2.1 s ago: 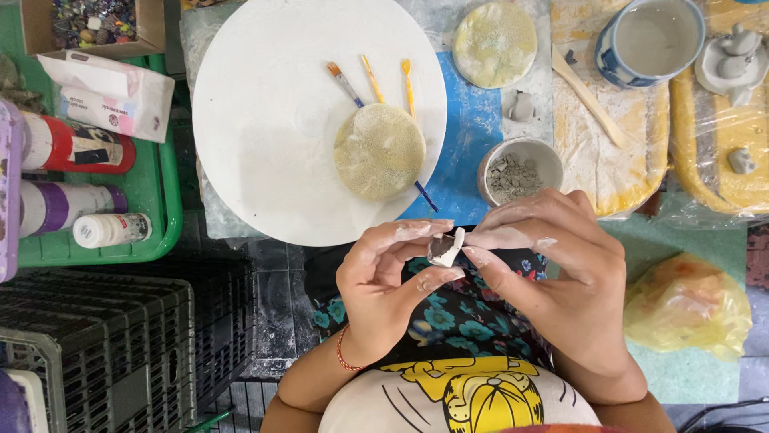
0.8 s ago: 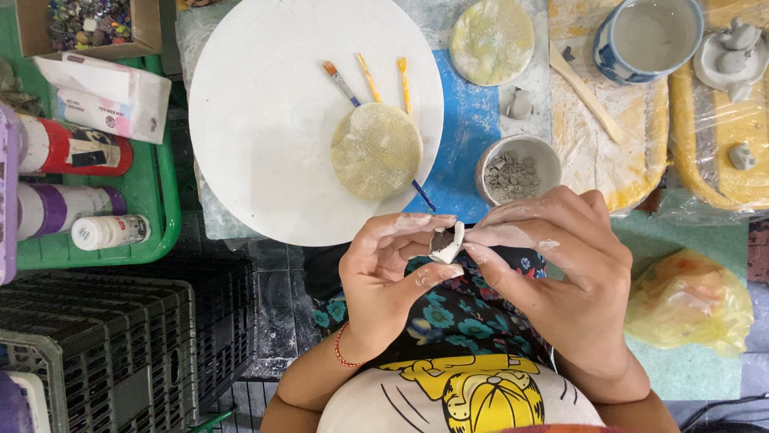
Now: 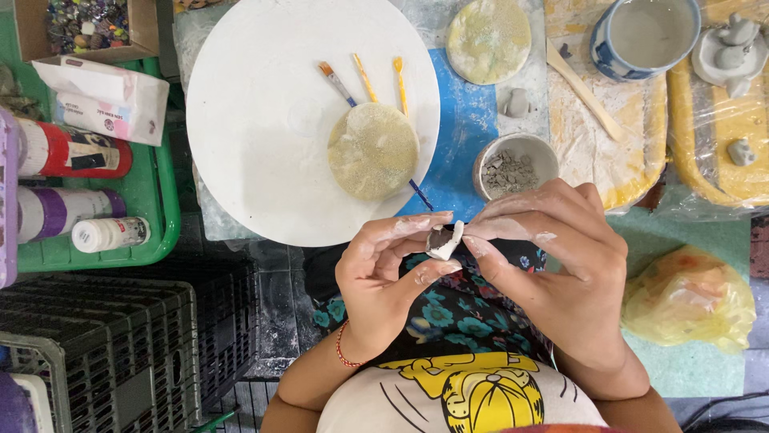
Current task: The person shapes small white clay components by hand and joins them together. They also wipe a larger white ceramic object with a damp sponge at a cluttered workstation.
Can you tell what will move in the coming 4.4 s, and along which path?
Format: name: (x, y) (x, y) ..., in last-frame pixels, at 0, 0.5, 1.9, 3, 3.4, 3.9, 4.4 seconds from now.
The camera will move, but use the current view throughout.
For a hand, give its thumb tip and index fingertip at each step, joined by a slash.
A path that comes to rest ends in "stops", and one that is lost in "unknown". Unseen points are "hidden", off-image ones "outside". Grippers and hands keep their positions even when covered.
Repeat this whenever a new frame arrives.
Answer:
small white clay piece with dark core: (445, 242) (443, 238) (445, 238) (447, 233) (449, 231) (440, 229) (428, 241)
left hand: (445, 267)/(421, 223) (446, 263)/(419, 219) (448, 265)/(422, 221) (448, 258)/(429, 221) (441, 249)/(430, 203) (428, 239)/(441, 206) (424, 253)/(425, 229)
right hand: (468, 243)/(477, 227) (469, 244)/(475, 228) (470, 241)/(477, 228) (470, 241)/(480, 226) (476, 235)/(487, 223) (489, 258)/(497, 244) (474, 262)/(472, 246)

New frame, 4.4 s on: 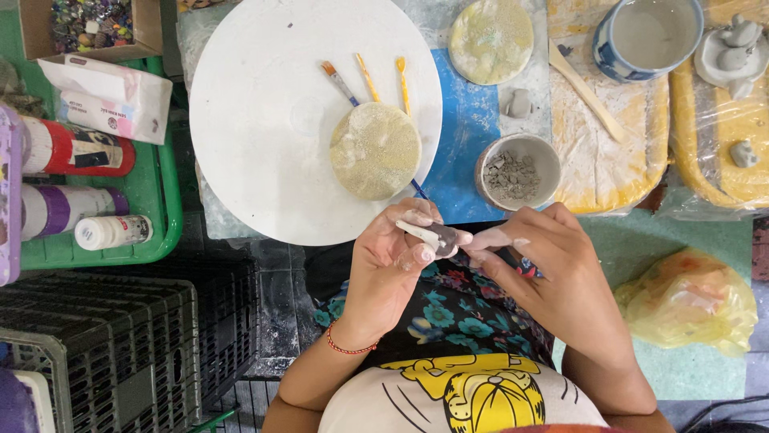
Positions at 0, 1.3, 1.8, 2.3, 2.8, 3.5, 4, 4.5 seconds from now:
small white clay piece with dark core: (433, 238) (464, 265) (462, 263) (466, 259) (452, 258) (455, 250) (454, 247) (453, 275)
small thin metal blade: (463, 247) (485, 263) (479, 268) (481, 257) (475, 258) (478, 246) (484, 243) (484, 236)
left hand: (429, 251)/(429, 226) (463, 286)/(453, 251) (459, 284)/(449, 249) (462, 277)/(456, 247) (462, 274)/(447, 257) (461, 265)/(440, 237) (459, 274)/(437, 233) (450, 300)/(440, 248)
right hand: (478, 260)/(476, 244) (480, 272)/(478, 242) (475, 269)/(480, 245) (480, 263)/(489, 236) (473, 259)/(497, 251) (479, 249)/(500, 240) (490, 245)/(507, 230) (501, 240)/(516, 225)

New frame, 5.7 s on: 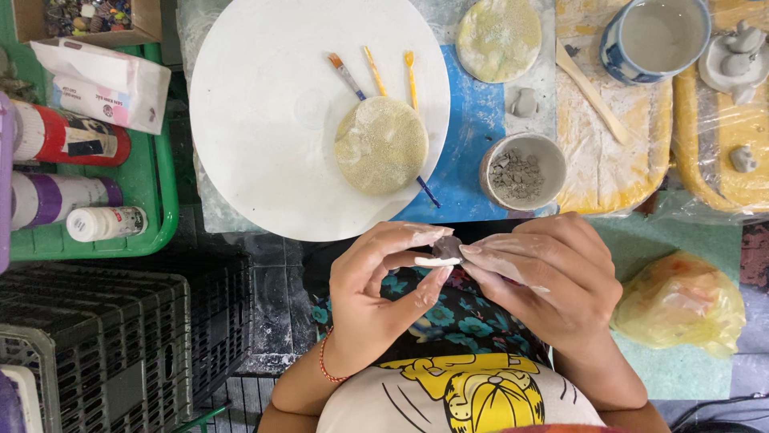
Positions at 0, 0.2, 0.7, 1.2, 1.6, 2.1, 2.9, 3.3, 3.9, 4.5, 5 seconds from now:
small white clay piece with dark core: (442, 253) (443, 253) (446, 252) (445, 251) (443, 247) (444, 247) (447, 249) (444, 248) (446, 243) (452, 239) (454, 247)
right hand: (462, 264)/(479, 247) (461, 259)/(477, 245) (463, 253)/(474, 242) (468, 261)/(479, 244) (465, 251)/(475, 242) (468, 251)/(476, 242) (470, 251)/(478, 240) (467, 263)/(479, 244) (475, 260)/(480, 241) (479, 243)/(490, 245) (481, 265)/(493, 248)

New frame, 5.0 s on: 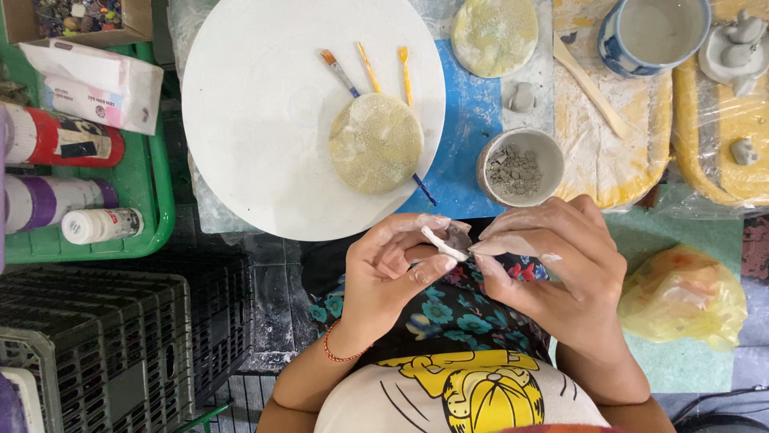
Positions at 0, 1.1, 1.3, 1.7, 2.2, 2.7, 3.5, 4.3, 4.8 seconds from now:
small white clay piece with dark core: (448, 244) (452, 248) (453, 250) (451, 251) (450, 251) (425, 235) (435, 237) (450, 229) (450, 229)
small thin metal blade: (466, 250) (467, 248) (466, 246) (465, 242) (472, 230) (453, 226) (472, 225) stops
left hand: (443, 263)/(439, 222) (450, 272)/(447, 229) (450, 275)/(451, 236) (446, 278)/(447, 231) (441, 276)/(433, 229) (418, 258)/(407, 218) (419, 254)/(425, 224) (436, 249)/(439, 224) (434, 250)/(437, 224)
right hand: (475, 261)/(486, 244) (476, 254)/(494, 235) (477, 245)/(491, 226) (479, 239)/(495, 217) (494, 222)/(505, 206) (477, 245)/(478, 227) (479, 230)/(492, 212) (476, 236)/(486, 225) (471, 239)/(483, 219)

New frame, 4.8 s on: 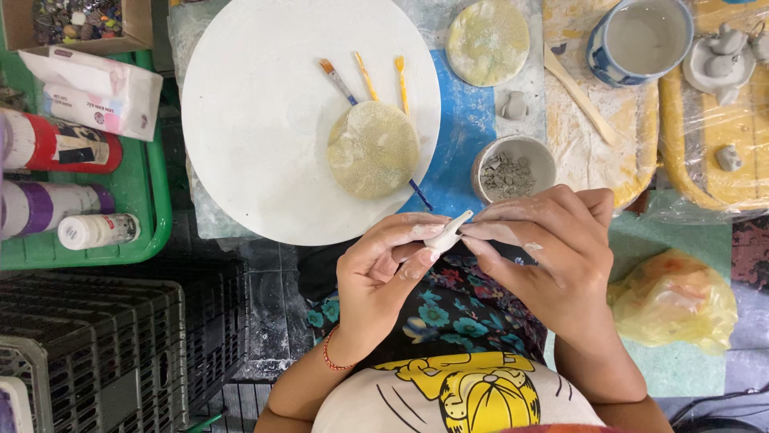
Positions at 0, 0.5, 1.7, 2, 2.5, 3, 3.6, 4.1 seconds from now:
left hand: (430, 254)/(433, 229) (431, 255)/(428, 226) (437, 256)/(434, 229) (437, 257)/(432, 209) (446, 261)/(434, 232) (446, 259)/(434, 224) (444, 256)/(436, 217) (447, 260)/(429, 223)

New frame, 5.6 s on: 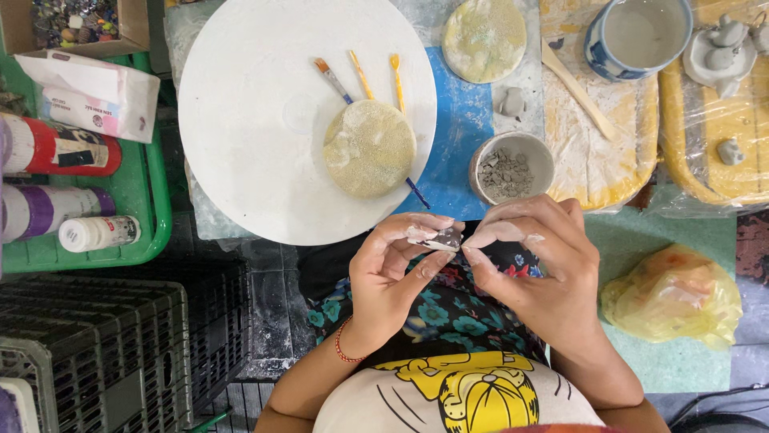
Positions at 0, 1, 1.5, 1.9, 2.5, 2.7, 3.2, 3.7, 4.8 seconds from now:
small white clay piece with dark core: (440, 239) (444, 242) (443, 241) (444, 248) (431, 243) (420, 241) (424, 245) (431, 251) (439, 254)
left hand: (442, 259)/(428, 233) (440, 256)/(437, 229) (442, 263)/(436, 223) (447, 268)/(440, 236) (421, 257)/(429, 221) (405, 248)/(422, 214) (414, 257)/(423, 226) (420, 259)/(427, 235) (429, 261)/(435, 243)
right hand: (469, 259)/(478, 239) (478, 244)/(486, 230) (473, 253)/(479, 233) (470, 257)/(478, 239) (476, 233)/(482, 224) (468, 195)/(473, 181) (461, 230)/(461, 214) (455, 259)/(460, 233) (463, 262)/(470, 243)

